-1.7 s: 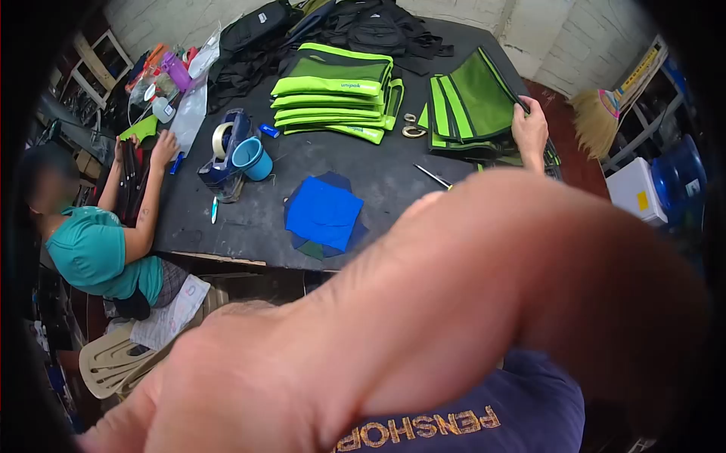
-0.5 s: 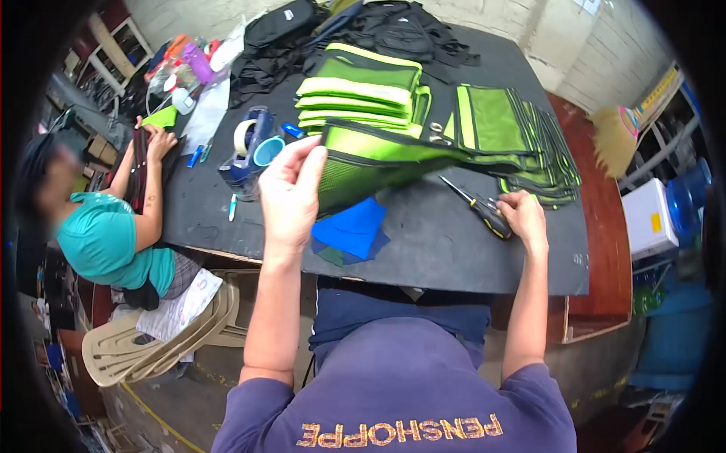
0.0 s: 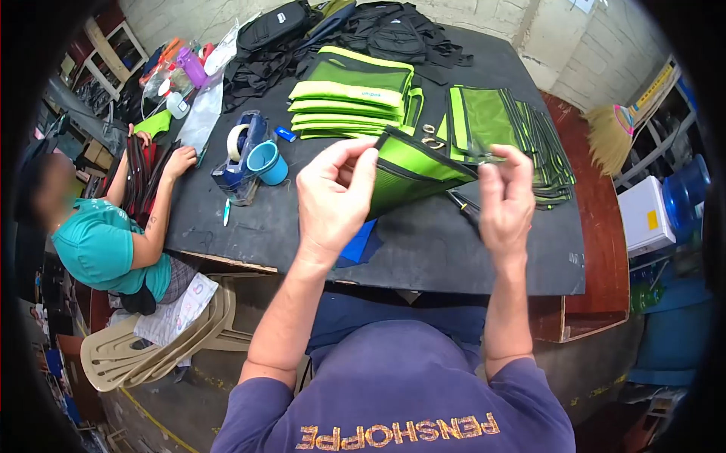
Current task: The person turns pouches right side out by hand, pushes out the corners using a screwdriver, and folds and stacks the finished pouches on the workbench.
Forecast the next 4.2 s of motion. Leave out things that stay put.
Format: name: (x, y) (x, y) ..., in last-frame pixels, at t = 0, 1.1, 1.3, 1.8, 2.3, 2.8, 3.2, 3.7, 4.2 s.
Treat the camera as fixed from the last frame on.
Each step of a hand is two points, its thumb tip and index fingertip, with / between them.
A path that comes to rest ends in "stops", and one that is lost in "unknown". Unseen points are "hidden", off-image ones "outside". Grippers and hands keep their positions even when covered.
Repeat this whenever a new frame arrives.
green mesh zipper pouch: (411, 176) (445, 204) (451, 208) (376, 142) (351, 136) (310, 168) (400, 153) (383, 191) (360, 244)
small metal thread snips: (482, 154) (471, 198) (476, 207) (495, 215) (497, 210) stops
left hand: (373, 156)/(376, 148) (421, 200)/(438, 184) (425, 204)/(441, 189) (275, 111)/(275, 105) (279, 140)/(297, 127) (285, 191)/(314, 173) (283, 200)/(261, 184) (345, 205)/(329, 192) (334, 232)/(331, 217)
right hand: (487, 165)/(495, 157) (462, 201)/(480, 193) (468, 204)/(483, 197) (505, 198)/(516, 195) (421, 176)/(400, 169) (377, 174)/(356, 182) (404, 163)/(410, 167) (428, 189)/(440, 187) (350, 280)/(363, 234)

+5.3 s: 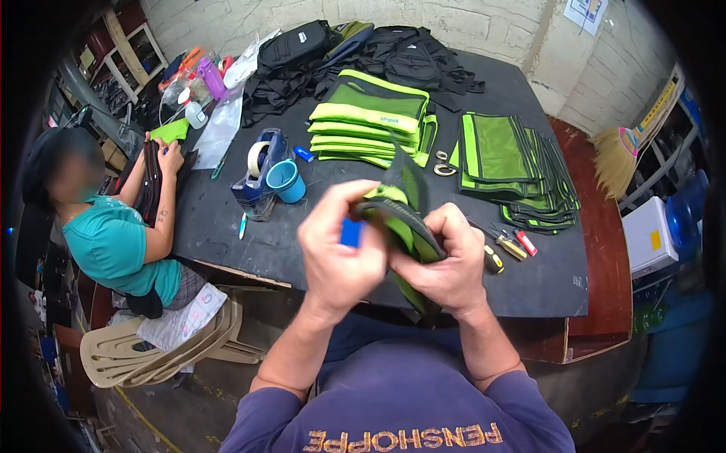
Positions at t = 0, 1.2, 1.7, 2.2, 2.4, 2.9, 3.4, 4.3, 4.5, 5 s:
green mesh zipper pouch: (406, 232) (372, 232) (376, 251) (377, 263) (375, 271) (396, 282) (411, 273) (401, 291) (400, 284) (390, 290)
left hand: (388, 220)/(366, 191) (366, 231)/(356, 201) (371, 228)/(355, 206) (384, 247)/(378, 222) (388, 248)/(380, 215) (406, 268)/(393, 239) (412, 281)/(415, 256) (399, 279)/(409, 262) (396, 271)/(403, 254) (386, 282)/(400, 264)
right hand: (402, 243)/(425, 243) (370, 249)/(372, 214) (374, 249)/(380, 213) (383, 271)/(385, 240) (379, 285)/(383, 254) (391, 288)/(403, 262) (405, 247)/(420, 239) (387, 250)/(398, 249) (383, 244)/(391, 244) (379, 250)/(381, 251)

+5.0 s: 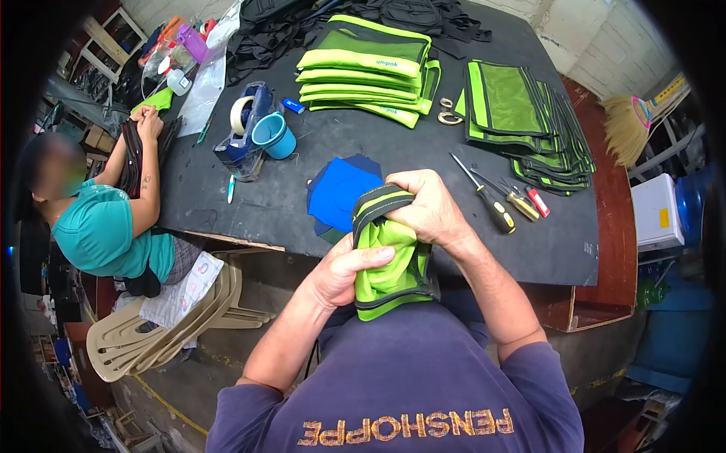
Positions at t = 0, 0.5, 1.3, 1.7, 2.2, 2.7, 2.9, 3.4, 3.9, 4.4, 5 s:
green mesh zipper pouch: (391, 255) (379, 254) (391, 196) (388, 184) (405, 203) (396, 207) (404, 207) (418, 223) (401, 236) (418, 229) (447, 230)
left hand: (387, 247)/(403, 224) (374, 240)/(396, 226) (331, 323)/(333, 236) (370, 204)/(335, 143) (388, 184)/(361, 190) (393, 184)/(371, 196) (396, 178)/(382, 183) (421, 203)/(403, 180) (399, 205)/(387, 197) (423, 215)/(399, 211) (446, 248)/(441, 228)
right hand: (378, 208)/(380, 209) (372, 210)/(372, 211) (452, 222)/(420, 173) (427, 199)/(447, 132) (407, 239)/(413, 194) (410, 232)/(411, 191) (413, 237)/(415, 194) (422, 235)/(428, 199) (414, 255)/(406, 218) (434, 244)/(428, 215) (468, 203)/(461, 177)

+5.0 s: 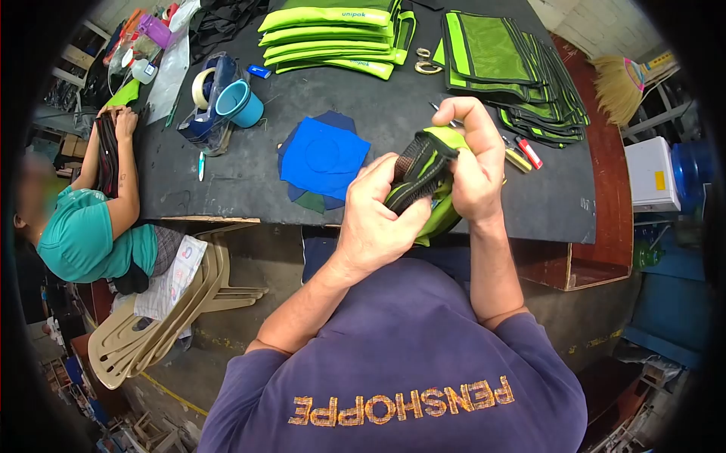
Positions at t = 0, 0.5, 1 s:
green mesh zipper pouch: (429, 181) (421, 211) (407, 220)
left hand: (430, 203)/(422, 180) (420, 215)/(435, 204) (400, 217)/(414, 209)
right hand: (451, 150)/(440, 120) (415, 142)/(409, 126) (401, 157)/(397, 148)

